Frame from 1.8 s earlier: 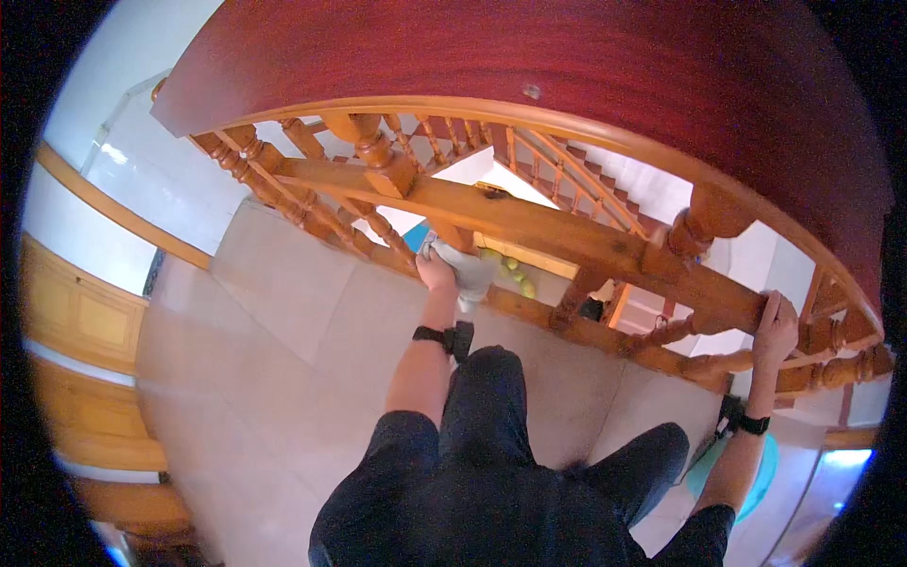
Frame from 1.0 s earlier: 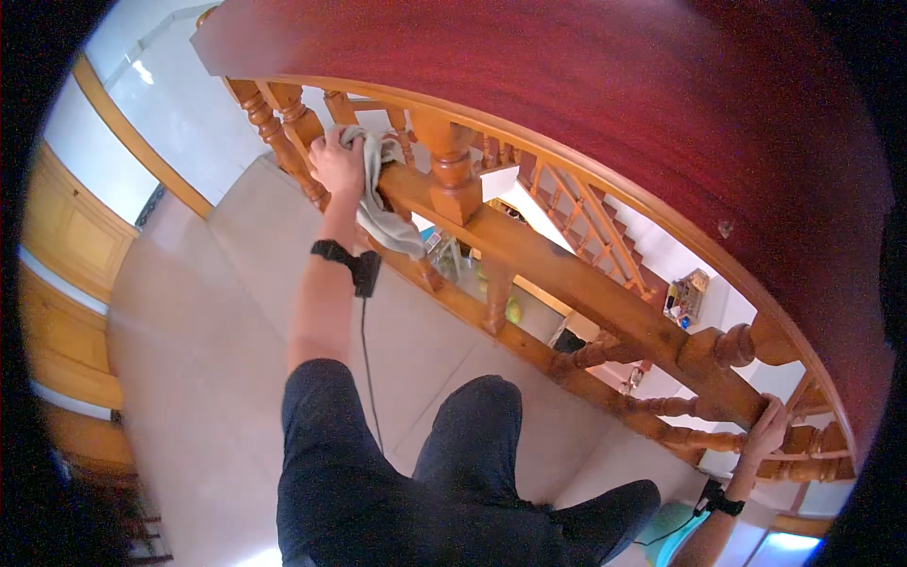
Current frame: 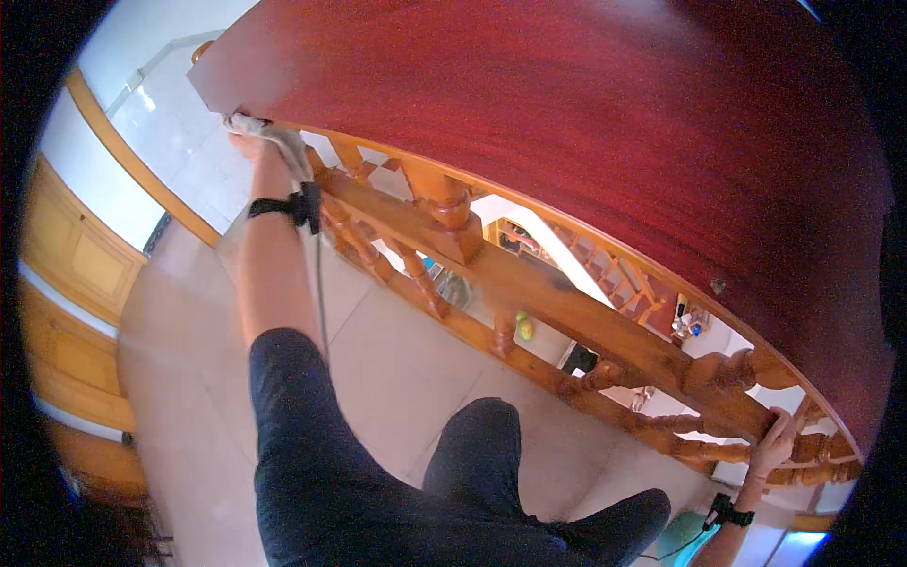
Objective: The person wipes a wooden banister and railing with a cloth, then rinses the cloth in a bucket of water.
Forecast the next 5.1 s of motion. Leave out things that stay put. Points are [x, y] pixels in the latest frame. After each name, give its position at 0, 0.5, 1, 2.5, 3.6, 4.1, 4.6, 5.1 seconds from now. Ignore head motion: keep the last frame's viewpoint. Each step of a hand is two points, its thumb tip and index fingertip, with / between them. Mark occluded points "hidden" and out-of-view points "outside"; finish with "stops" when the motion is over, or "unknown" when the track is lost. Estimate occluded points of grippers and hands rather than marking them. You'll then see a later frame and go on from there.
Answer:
grey cleaning cloth: [279, 143] [331, 168] [323, 171] [328, 231] [444, 225] [422, 282] [526, 255] [690, 467]
left hand: [244, 105]/[246, 113] [317, 127]/[309, 112] [333, 181]/[339, 171] [358, 215]/[362, 196] [403, 158]/[425, 159] [416, 252]/[411, 247] [497, 292]/[517, 274] [679, 476]/[695, 451]
right hand: [785, 416]/[776, 412] [783, 411]/[775, 408] [783, 411]/[776, 408] [796, 419]/[787, 416] [781, 402]/[773, 402] [778, 400]/[770, 405] [771, 402]/[765, 410] [696, 486]/[724, 467]

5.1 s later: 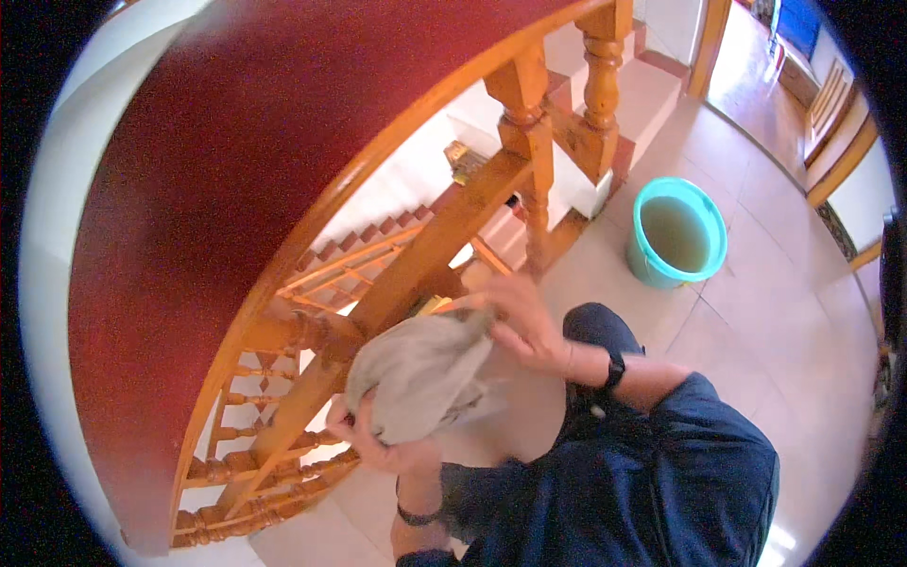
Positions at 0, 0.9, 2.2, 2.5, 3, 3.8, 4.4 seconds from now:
grey cleaning cloth: [419, 371] [557, 335] [586, 395] [574, 429] outside hidden outside
left hand: [398, 405]/[369, 392] [261, 422]/[237, 407] [361, 397]/[344, 390] [390, 392]/[352, 382] outside unknown
right hand: [490, 332]/[482, 291] [566, 303]/[555, 299] [565, 401]/[553, 393] [532, 437]/[537, 414] outside unknown

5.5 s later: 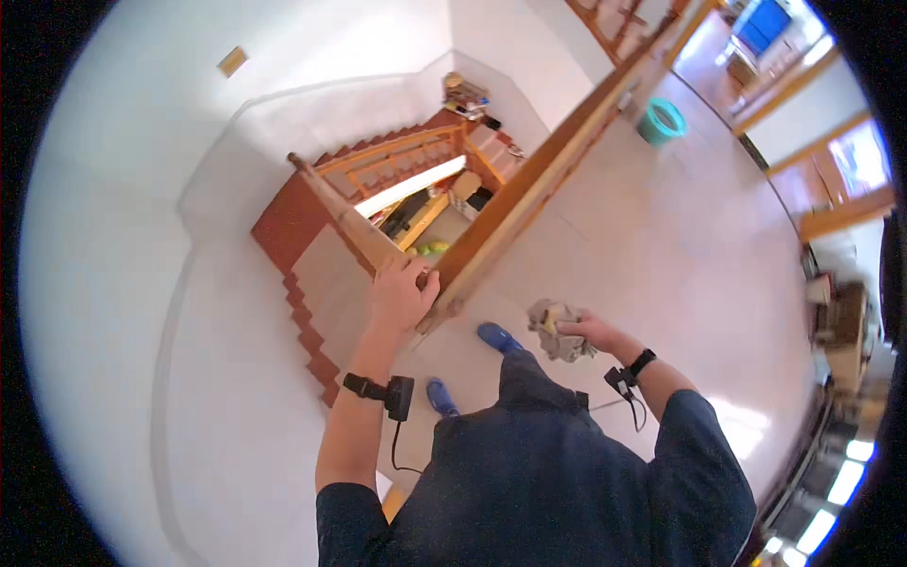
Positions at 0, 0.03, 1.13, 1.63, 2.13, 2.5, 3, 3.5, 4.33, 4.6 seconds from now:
grey cleaning cloth: [557, 330] [561, 333] [459, 344] [472, 336] [456, 350] [434, 337] [475, 321] [479, 333] [453, 346] [479, 336]
right hand: [559, 327]/[549, 322] [561, 332]/[552, 326] [461, 360]/[462, 324] [479, 335]/[469, 317] [450, 360]/[459, 347] [448, 345]/[440, 335] [468, 289]/[460, 275] [450, 296]/[444, 280] [439, 341]/[438, 332] [473, 337]/[471, 329]

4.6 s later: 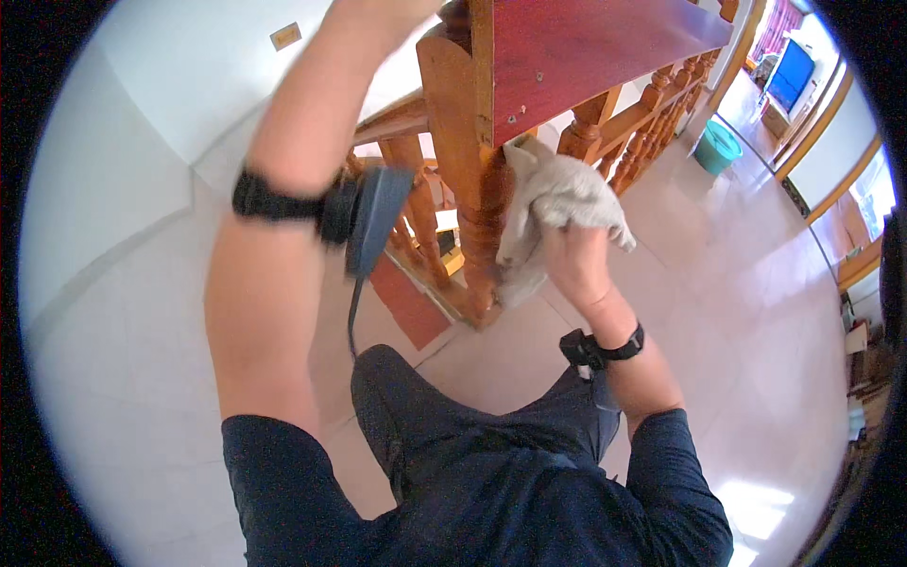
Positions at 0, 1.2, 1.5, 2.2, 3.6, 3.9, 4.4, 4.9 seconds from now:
grey cleaning cloth: [556, 206] [495, 299] [453, 318] [463, 206] [454, 86] [474, 80] [451, 101] [442, 133]
left hand: outside [424, 328]/[400, 300] [480, 331]/[434, 277] [481, 223]/[446, 169] [478, 40]/[459, 12] [479, 17]/outside [451, 3]/[472, 13] [425, 65]/[418, 72]
right hand: [545, 210]/[544, 185] [523, 314]/[524, 269] [472, 346]/[448, 262] outside outside outside outside outside

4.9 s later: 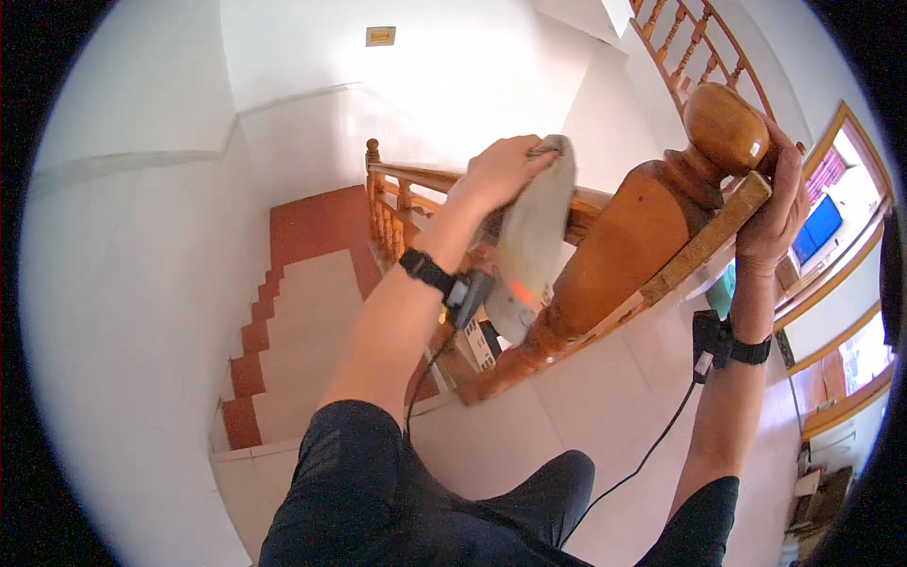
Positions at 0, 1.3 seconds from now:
grey cleaning cloth: [536, 227] [490, 200]
left hand: [552, 154]/[535, 154] [485, 209]/[476, 180]
right hand: [795, 155]/[760, 113] [765, 160]/[794, 127]

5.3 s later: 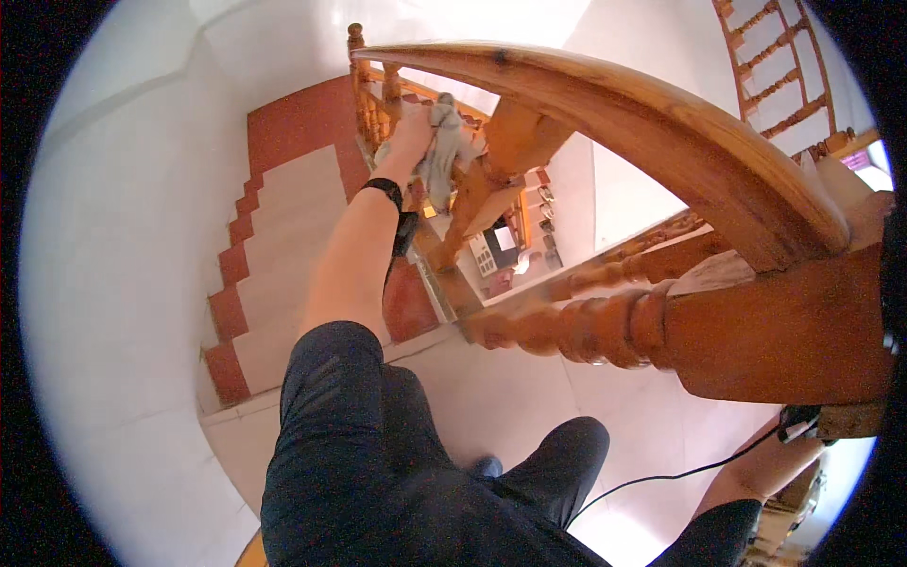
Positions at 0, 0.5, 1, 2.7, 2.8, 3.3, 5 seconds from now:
grey cleaning cloth: [442, 149] [443, 198] [493, 194] [416, 270] [397, 267] [468, 262] hidden
left hand: [437, 126]/[429, 112] [421, 184]/[435, 180] [490, 202]/[464, 177] [443, 260]/[447, 256] [400, 263]/[400, 257] [481, 272]/[469, 265] [579, 209]/[584, 186]

